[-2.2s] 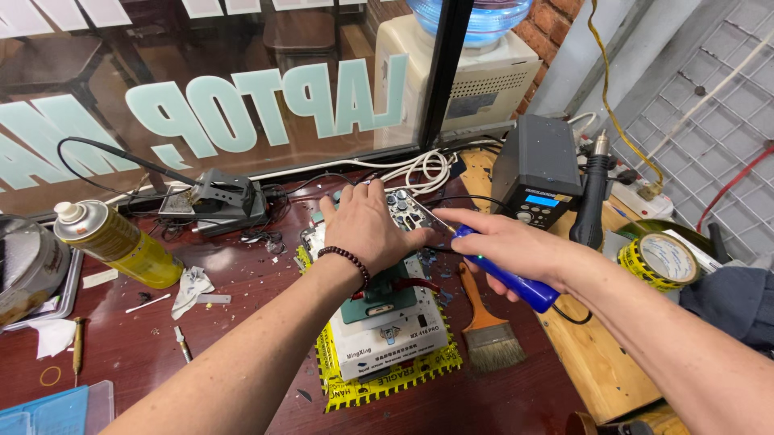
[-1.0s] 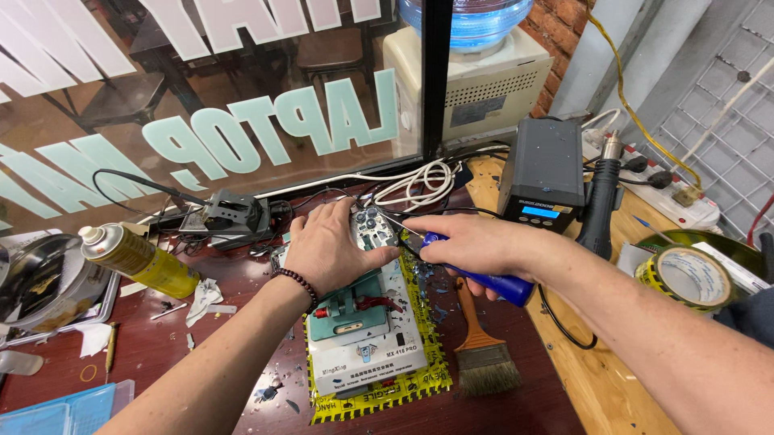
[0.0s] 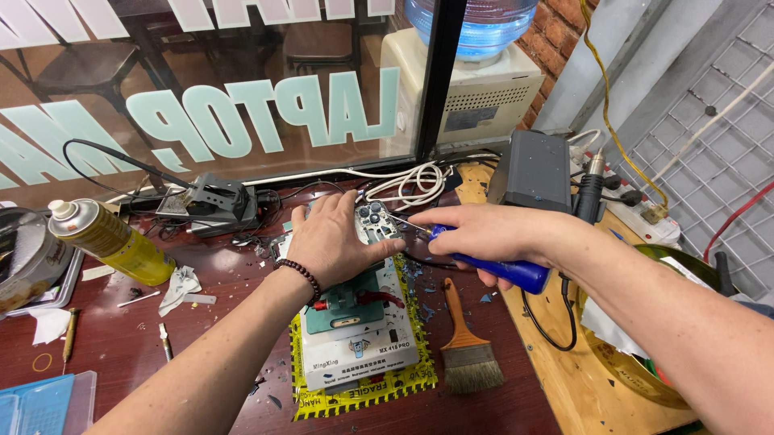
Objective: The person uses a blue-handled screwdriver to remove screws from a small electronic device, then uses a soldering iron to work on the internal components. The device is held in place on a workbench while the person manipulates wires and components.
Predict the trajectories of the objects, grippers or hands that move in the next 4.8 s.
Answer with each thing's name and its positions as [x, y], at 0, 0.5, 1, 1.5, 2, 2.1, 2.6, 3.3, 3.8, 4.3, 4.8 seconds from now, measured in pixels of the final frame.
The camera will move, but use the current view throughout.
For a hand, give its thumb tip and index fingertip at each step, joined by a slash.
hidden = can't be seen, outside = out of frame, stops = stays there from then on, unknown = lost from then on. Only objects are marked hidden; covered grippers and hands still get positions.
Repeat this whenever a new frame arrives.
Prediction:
blue-handled electric screwdriver tool: [479, 256] [482, 236] [471, 229] [452, 256] [465, 272] [480, 278] [475, 305] [472, 302] [476, 296] [470, 297] [463, 301]
left hand: [401, 249]/[352, 189] [397, 255]/[348, 190] [396, 254]/[344, 191] [397, 256]/[345, 192] [397, 255]/[346, 192] [401, 254]/[351, 191] [403, 256]/[353, 194] [404, 256]/[355, 192] [406, 254]/[353, 187] [387, 277]/[350, 191] [386, 275]/[350, 190]
right hand: [430, 250]/[405, 223] [437, 246]/[402, 219] [428, 240]/[391, 212] [400, 250]/[386, 222] [407, 257]/[403, 223] [426, 262]/[417, 229] [428, 288]/[407, 248] [428, 286]/[407, 245] [428, 283]/[405, 243] [425, 284]/[403, 242] [417, 286]/[396, 244]

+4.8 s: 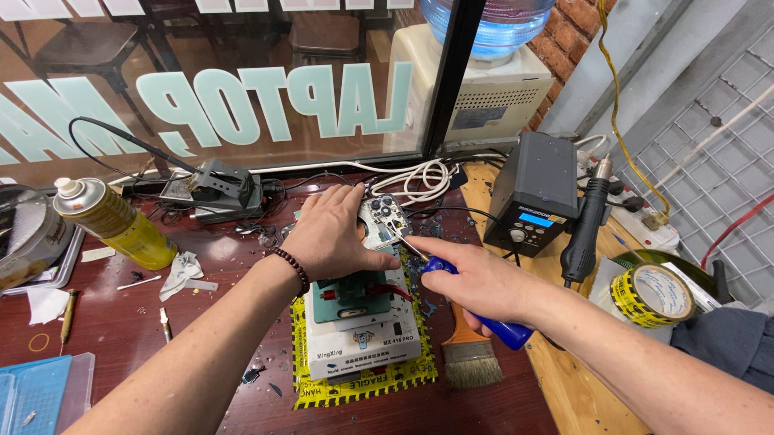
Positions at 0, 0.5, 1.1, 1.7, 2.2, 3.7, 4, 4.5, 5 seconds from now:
blue-handled electric screwdriver tool: [469, 297] [466, 295] [467, 289] [467, 276] [459, 273] [472, 295] [472, 300] [469, 297] [461, 286]
right hand: [424, 281]/[403, 238] [422, 279]/[401, 238] [425, 280]/[402, 236] [423, 266]/[399, 224] [416, 265]/[391, 225] [430, 281]/[405, 236] [430, 285]/[404, 238] [427, 285]/[404, 240] [421, 273]/[400, 230]

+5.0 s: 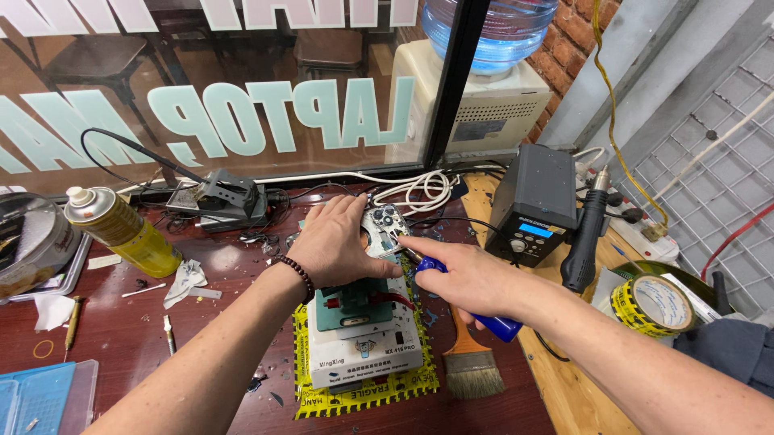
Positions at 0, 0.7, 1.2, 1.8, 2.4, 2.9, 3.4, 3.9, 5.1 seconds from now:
blue-handled electric screwdriver tool: [461, 294] [451, 284] [434, 293] [444, 288] [456, 300] [454, 296] [467, 304] [475, 307] [482, 298]
left hand: [395, 278]/[362, 195] [395, 279]/[361, 193] [388, 274]/[358, 192] [391, 282]/[356, 199] [391, 278]/[359, 197] [393, 279]/[362, 204] [391, 280]/[360, 206] [392, 277]/[362, 199] [422, 252]/[369, 200]
right hand: [422, 280]/[401, 239] [409, 272]/[392, 228] [393, 271]/[385, 232] [402, 271]/[388, 231] [420, 283]/[399, 241] [415, 277]/[399, 237] [425, 290]/[404, 247] [433, 289]/[414, 242] [441, 277]/[427, 237]

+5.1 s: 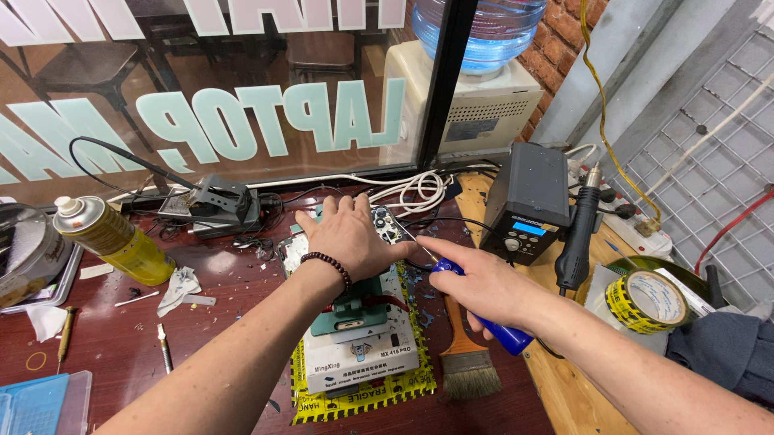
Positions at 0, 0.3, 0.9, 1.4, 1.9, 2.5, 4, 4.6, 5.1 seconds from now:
blue-handled electric screwdriver tool: [473, 300] [474, 302] [476, 302] [476, 301] [477, 304] [478, 305] [491, 312] [484, 314] [486, 305]
right hand: [431, 279]/[418, 239] [432, 280]/[418, 240] [434, 282]/[418, 240] [437, 282]/[418, 237] [437, 284]/[419, 239] [438, 288]/[419, 243] [449, 296]/[426, 248] [445, 295]/[424, 246] [445, 288]/[421, 244]

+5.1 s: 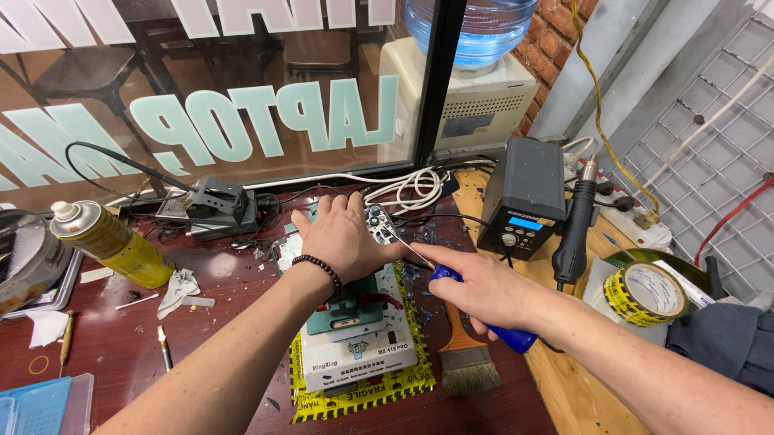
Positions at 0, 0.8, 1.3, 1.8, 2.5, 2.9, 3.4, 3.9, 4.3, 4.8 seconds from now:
blue-handled electric screwdriver tool: [475, 303] [496, 312] [503, 310] [497, 322] [499, 314] [508, 317] [502, 317] [491, 310] [492, 306] [490, 294]
left hand: [406, 256]/[353, 199] [396, 290]/[362, 203] [404, 282]/[361, 202] [408, 268]/[362, 206] [409, 257]/[362, 202] [407, 258]/[364, 204] [406, 258]/[364, 203] [410, 255]/[363, 205] [406, 251]/[364, 189] [358, 269]/[355, 263]
right hand: [433, 287]/[411, 243] [449, 301]/[419, 257] [454, 298]/[428, 254] [451, 305]/[425, 260] [454, 300]/[427, 256] [459, 304]/[429, 258] [456, 302]/[429, 260] [447, 294]/[425, 250] [449, 285]/[430, 245] [451, 281]/[408, 263]

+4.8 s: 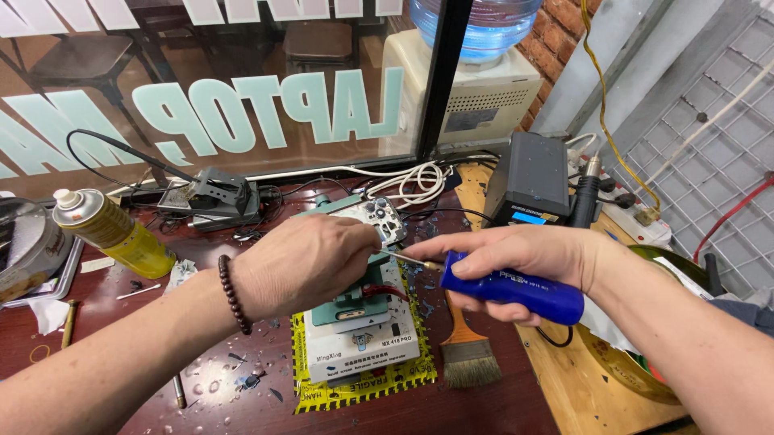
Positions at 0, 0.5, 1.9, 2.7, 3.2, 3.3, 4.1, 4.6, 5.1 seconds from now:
blue-handled electric screwdriver tool: [498, 284] [436, 295] [278, 346] [264, 347] [379, 300] [402, 300] [410, 298] [288, 278] [226, 337]
left hand: [366, 259]/[362, 252] [319, 217]/[330, 232] [216, 227]/[221, 223] [212, 231]/[216, 222] [224, 210]/[221, 221] [247, 206]/[247, 206] [371, 249]/[341, 186] [270, 225]/[293, 233] [235, 305]/[226, 287]
right hand: [461, 270]/[415, 254] [400, 268]/[368, 242] [227, 308]/[224, 288] [219, 309]/[217, 287] [330, 272]/[345, 230] [360, 269]/[372, 233] [370, 270]/[378, 227] [253, 268]/[263, 186] [456, 255]/[466, 239]

